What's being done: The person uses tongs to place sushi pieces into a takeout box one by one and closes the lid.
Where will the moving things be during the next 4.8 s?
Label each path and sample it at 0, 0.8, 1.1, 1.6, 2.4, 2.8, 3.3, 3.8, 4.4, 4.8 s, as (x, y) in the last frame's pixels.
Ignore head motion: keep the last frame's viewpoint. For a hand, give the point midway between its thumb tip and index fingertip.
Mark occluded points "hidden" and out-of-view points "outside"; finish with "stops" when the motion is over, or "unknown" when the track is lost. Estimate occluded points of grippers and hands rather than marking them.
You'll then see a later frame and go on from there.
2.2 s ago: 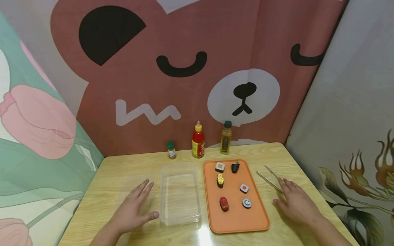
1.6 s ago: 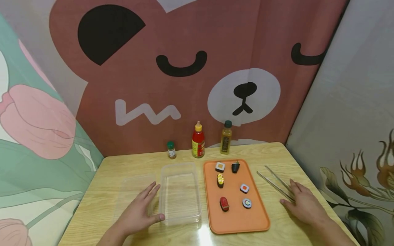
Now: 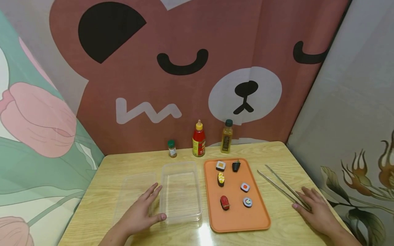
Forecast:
metal tongs: (284, 189) (282, 185) (280, 184) (274, 186) (266, 199) (270, 205) (274, 206) (273, 204) (267, 197) (263, 195)
round sushi roll with smiley pattern: (247, 202) (247, 202) (247, 202) (247, 202) (247, 202) (247, 202) (247, 201) (247, 199) (241, 193) (236, 190)
right hand: (298, 199) (298, 195) (295, 194) (289, 195) (285, 206) (288, 209) (291, 211) (290, 210) (285, 205) (281, 201)

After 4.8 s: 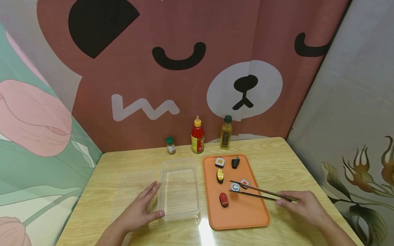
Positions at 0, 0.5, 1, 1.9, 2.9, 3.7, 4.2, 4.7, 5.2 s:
metal tongs: (262, 193) (252, 188) (239, 182) (220, 177) (205, 174) (196, 171) (193, 169) (189, 169) (187, 168)
round sushi roll with smiley pattern: (235, 187) (225, 184) (214, 179) (196, 175) (182, 173) (175, 173) (173, 172) stops
right hand: (280, 199) (269, 192) (257, 186) (237, 180) (220, 175) (210, 171) (205, 169) (201, 168) (198, 166)

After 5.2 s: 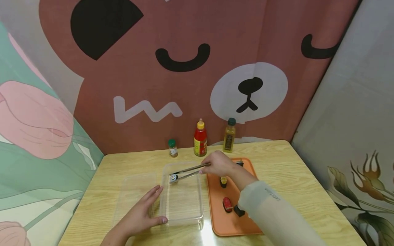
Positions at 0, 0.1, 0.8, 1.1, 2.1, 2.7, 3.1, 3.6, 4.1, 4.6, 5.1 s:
metal tongs: (190, 172) (190, 172) (190, 172) (193, 172) (213, 176) (223, 179) (231, 182) (240, 184) (248, 187) (256, 189) (264, 192)
right hand: (201, 170) (201, 170) (201, 170) (205, 170) (226, 176) (238, 180) (246, 184) (256, 188) (264, 192) (272, 195) (281, 199)

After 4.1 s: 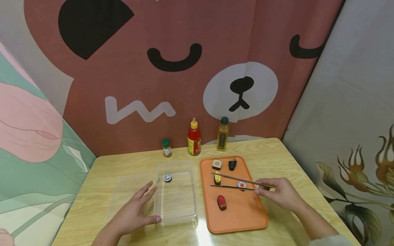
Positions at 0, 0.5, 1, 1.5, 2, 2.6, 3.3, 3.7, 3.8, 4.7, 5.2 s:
metal tongs: (241, 184) (249, 186) (257, 188) (264, 190) (268, 192) (268, 193) (265, 189) (263, 187) (262, 187) (250, 183) (240, 180)
square sushi roll with red center: (242, 185) (242, 185) (242, 185) (242, 185) (242, 185) (241, 185) (237, 181) (235, 179) (233, 178) (220, 177) (211, 175)
right hand: (257, 188) (265, 191) (273, 195) (279, 196) (283, 197) (285, 199) (282, 195) (279, 193) (278, 192) (265, 188) (256, 184)

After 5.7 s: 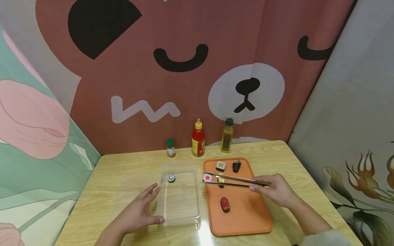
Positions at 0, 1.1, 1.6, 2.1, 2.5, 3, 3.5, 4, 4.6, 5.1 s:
metal tongs: (236, 182) (212, 182) (204, 183) (197, 182) (194, 181) (190, 179) (187, 179) (186, 179) (190, 178) (197, 178)
square sushi roll with red center: (207, 178) (185, 182) (178, 185) (172, 186) stops
right hand: (252, 185) (227, 184) (219, 184) (212, 182) (207, 180) (203, 178) (199, 179) (197, 178) (201, 178) (210, 178)

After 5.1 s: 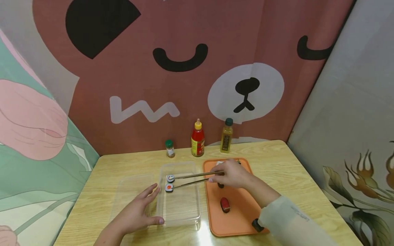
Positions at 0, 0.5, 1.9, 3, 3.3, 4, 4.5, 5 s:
metal tongs: (197, 178) (203, 180) (231, 180) (249, 177) (254, 177) (263, 178) (265, 179) (261, 179)
right hand: (210, 178) (218, 180) (245, 185) (265, 184) (268, 184) (277, 184) (280, 187) (275, 187)

